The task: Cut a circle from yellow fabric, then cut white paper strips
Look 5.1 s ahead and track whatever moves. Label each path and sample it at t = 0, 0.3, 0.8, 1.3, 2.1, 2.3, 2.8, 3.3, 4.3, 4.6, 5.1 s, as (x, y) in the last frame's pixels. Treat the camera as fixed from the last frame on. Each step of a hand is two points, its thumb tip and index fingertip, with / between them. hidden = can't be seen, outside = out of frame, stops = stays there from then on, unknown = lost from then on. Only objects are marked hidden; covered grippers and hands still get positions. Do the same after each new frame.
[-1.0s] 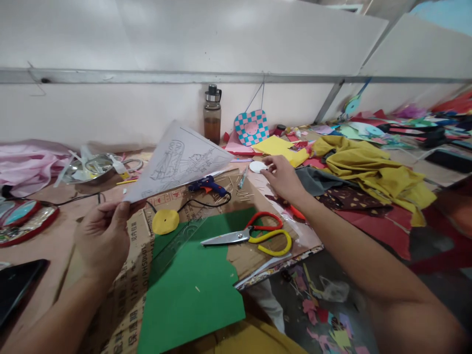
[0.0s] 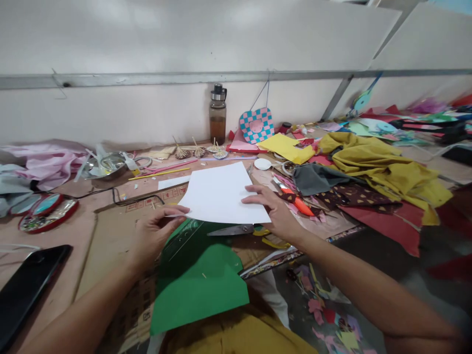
white paper sheet with a drawing on one side: (223, 195) (215, 189) (216, 187) (213, 185) (201, 161) (200, 170) (197, 179) (212, 187) (214, 206) (218, 221) (212, 218)
scissors with red and yellow handles: (254, 231) (254, 231) (254, 231) (254, 231) (254, 231) (254, 231) (254, 231) (254, 231) (278, 201) (278, 203) (285, 204)
left hand: (188, 216)/(184, 220) (184, 212)/(182, 216) (184, 210)/(184, 211) (182, 211)/(179, 209) (174, 191)/(172, 192) (175, 193)/(173, 192) (178, 193)/(173, 193) (189, 219)/(183, 226) (183, 253)/(178, 257) (190, 261)/(188, 268) (187, 263)/(188, 264)
right hand: (247, 215)/(242, 203) (244, 213)/(240, 192) (237, 203)/(238, 201) (237, 201)/(237, 198) (224, 178)/(225, 180) (222, 182)/(224, 181) (221, 185)/(225, 187) (254, 215)/(250, 202) (290, 212)/(279, 196) (286, 226)/(268, 205) (248, 254)/(249, 264)

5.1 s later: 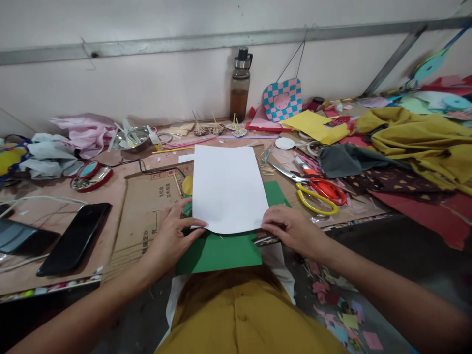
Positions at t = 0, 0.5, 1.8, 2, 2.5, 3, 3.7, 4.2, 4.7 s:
left hand: (204, 225)/(204, 227) (213, 225)/(214, 224) (211, 220)/(203, 229) (212, 221)/(202, 229) (213, 221)/(201, 229) (208, 220)/(201, 228) (210, 229)/(206, 235) (211, 227)/(198, 235) (211, 225)/(197, 233)
right hand: (261, 224)/(261, 232) (257, 209)/(259, 218) (251, 212)/(255, 217) (251, 213)/(257, 218) (250, 214)/(258, 217) (251, 215)/(259, 218) (249, 226)/(248, 228) (247, 221)/(253, 225) (248, 222)/(256, 226)

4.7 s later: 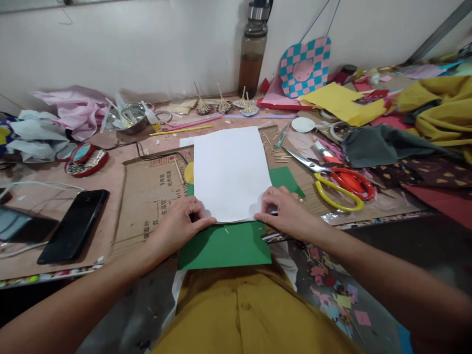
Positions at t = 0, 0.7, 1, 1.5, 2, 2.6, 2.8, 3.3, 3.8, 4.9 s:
left hand: (215, 218)/(199, 226) (216, 220)/(201, 225) (216, 220)/(201, 225) (215, 220)/(201, 225) (214, 220)/(205, 220) (235, 222)/(230, 227) (234, 221)/(227, 226) (234, 222)/(225, 227) (235, 221)/(224, 228) (235, 226)/(262, 223)
right hand: (255, 215)/(264, 219) (257, 211)/(262, 216) (259, 212)/(264, 215) (260, 213)/(267, 216) (265, 209)/(268, 212) (268, 219)/(272, 222) (267, 217)/(274, 221) (269, 211)/(273, 217) (271, 213)/(277, 216) (278, 210)/(274, 211)

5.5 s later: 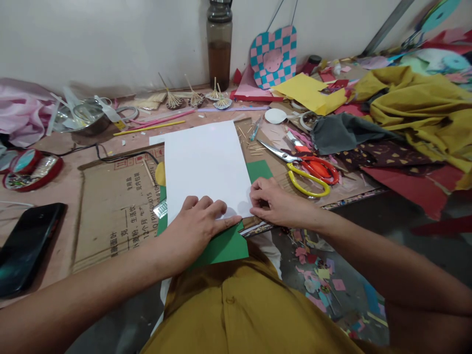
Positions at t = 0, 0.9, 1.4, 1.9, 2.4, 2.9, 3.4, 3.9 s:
left hand: (215, 226)/(240, 220) (224, 229)/(243, 223) (224, 230)/(241, 221) (200, 221)/(198, 226) (195, 224)/(193, 228) (189, 224)/(184, 229) (181, 226)/(173, 234) (179, 229)/(170, 233)
right hand: (252, 209)/(260, 213) (264, 203)/(255, 205) (250, 233)/(242, 220) (239, 242)/(236, 223) (227, 256)/(225, 223) (211, 272)/(206, 229) (208, 269)/(202, 230) (209, 264)/(202, 230)

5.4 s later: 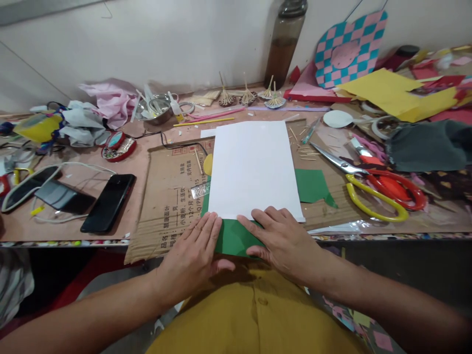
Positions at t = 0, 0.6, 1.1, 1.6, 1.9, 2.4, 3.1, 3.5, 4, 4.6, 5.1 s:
white paper sheet with a drawing on one side: (254, 170) (249, 168) (248, 167) (241, 166) (242, 166) (234, 165) (234, 161) (229, 158) (226, 160) (226, 160) (230, 158)
scissors with red and yellow handles: (355, 171) (355, 171) (355, 171) (355, 171) (355, 171) (355, 171) (365, 168) (403, 165) outside (450, 148) outside
left hand: (235, 268)/(224, 221) (238, 271)/(230, 216) (239, 270)/(234, 216) (237, 268)/(234, 214) (235, 272)/(232, 216) (230, 255)/(230, 211) (249, 207)/(249, 203) (238, 199)/(250, 192) (246, 200)/(245, 197) (245, 199)/(247, 197) (246, 200)/(252, 200)
right hand: (241, 253)/(239, 219) (272, 242)/(271, 218) (270, 249)/(268, 211) (285, 244)/(282, 211) (245, 267)/(245, 215) (342, 210)/(333, 191) (362, 181)/(366, 184) (412, 170)/(381, 179) (449, 148)/(411, 177) (447, 159)/(415, 180) outside/(451, 248)

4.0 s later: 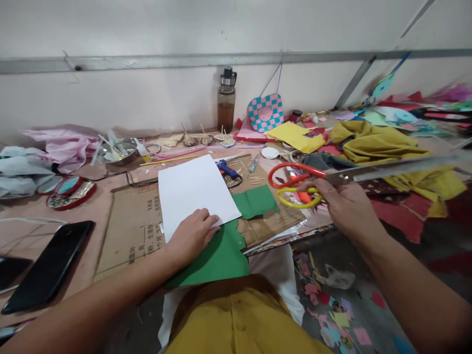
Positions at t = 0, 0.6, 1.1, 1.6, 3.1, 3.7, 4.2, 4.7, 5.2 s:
white paper sheet with a drawing on one side: (195, 195) (195, 195) (199, 193) (209, 195) (214, 198) (216, 198) (217, 199) (216, 198) (224, 191)
scissors with red and yellow handles: (336, 178) (310, 177) (341, 206) (328, 234) (295, 237) (294, 237) (290, 238) (291, 238) (297, 228)
left hand: (216, 228)/(216, 225) (215, 227)/(217, 225) (217, 228)/(222, 226) (220, 235)/(226, 235) (239, 278)/(251, 236) (238, 282)/(252, 236) (238, 283)/(253, 235) (240, 277)/(253, 234) (252, 258)/(258, 224)
right hand: (310, 177)/(306, 193) (309, 183)/(308, 195) (335, 217)/(337, 233) (332, 257)/(320, 235) (291, 240)/(297, 242) (292, 239)/(294, 224) (288, 250)/(279, 231) (289, 245)/(282, 228) (298, 231)/(288, 220)

